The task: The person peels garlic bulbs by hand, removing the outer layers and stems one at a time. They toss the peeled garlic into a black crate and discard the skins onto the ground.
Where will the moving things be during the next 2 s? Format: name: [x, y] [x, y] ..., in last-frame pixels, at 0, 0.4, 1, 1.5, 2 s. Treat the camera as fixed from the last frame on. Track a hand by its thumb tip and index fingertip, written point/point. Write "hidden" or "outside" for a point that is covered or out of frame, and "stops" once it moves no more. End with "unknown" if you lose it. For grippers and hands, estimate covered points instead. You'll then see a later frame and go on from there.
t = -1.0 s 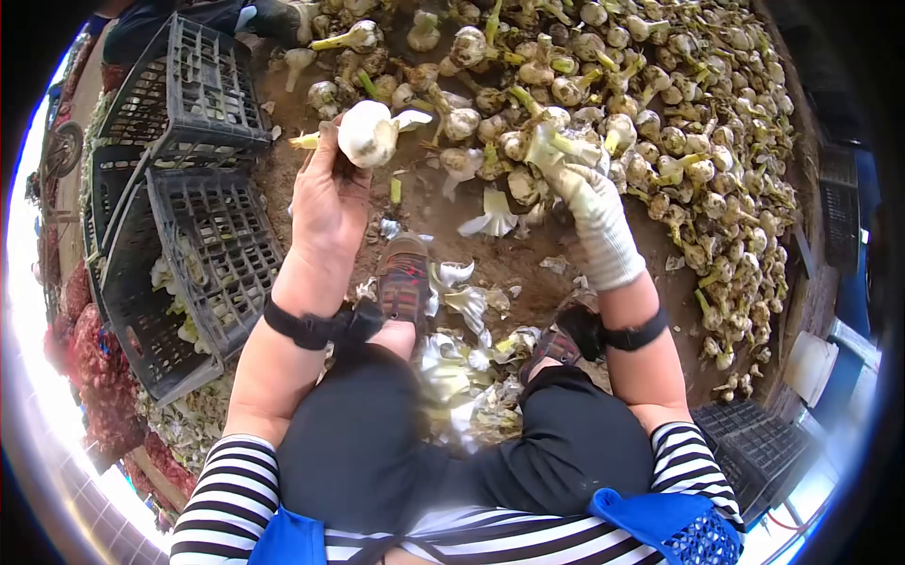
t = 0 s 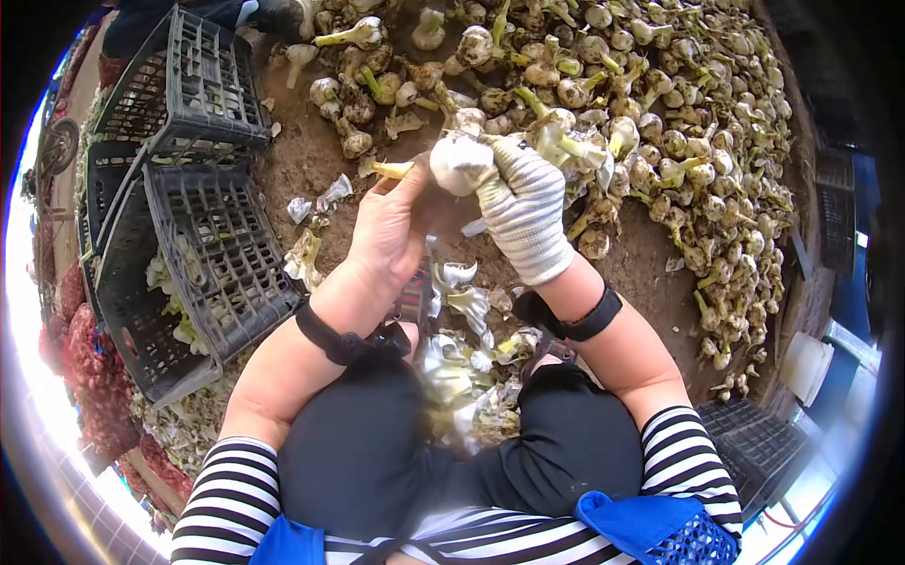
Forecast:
white peeled garlic bulb: [460, 162] [186, 95] hidden hidden hidden
garlic bulb with green stem and loose skin: [557, 144] [557, 144] [512, 211] [470, 212] [474, 214]
left hand: [422, 161]/[436, 154] [170, 140]/[207, 104] [343, 144]/[378, 140] [460, 200]/[460, 170] [484, 240]/[462, 167]
right hand: [473, 159]/[473, 149] [484, 188]/[492, 164] [518, 220]/[530, 201] [528, 207]/[527, 195] [520, 170]/[528, 120]

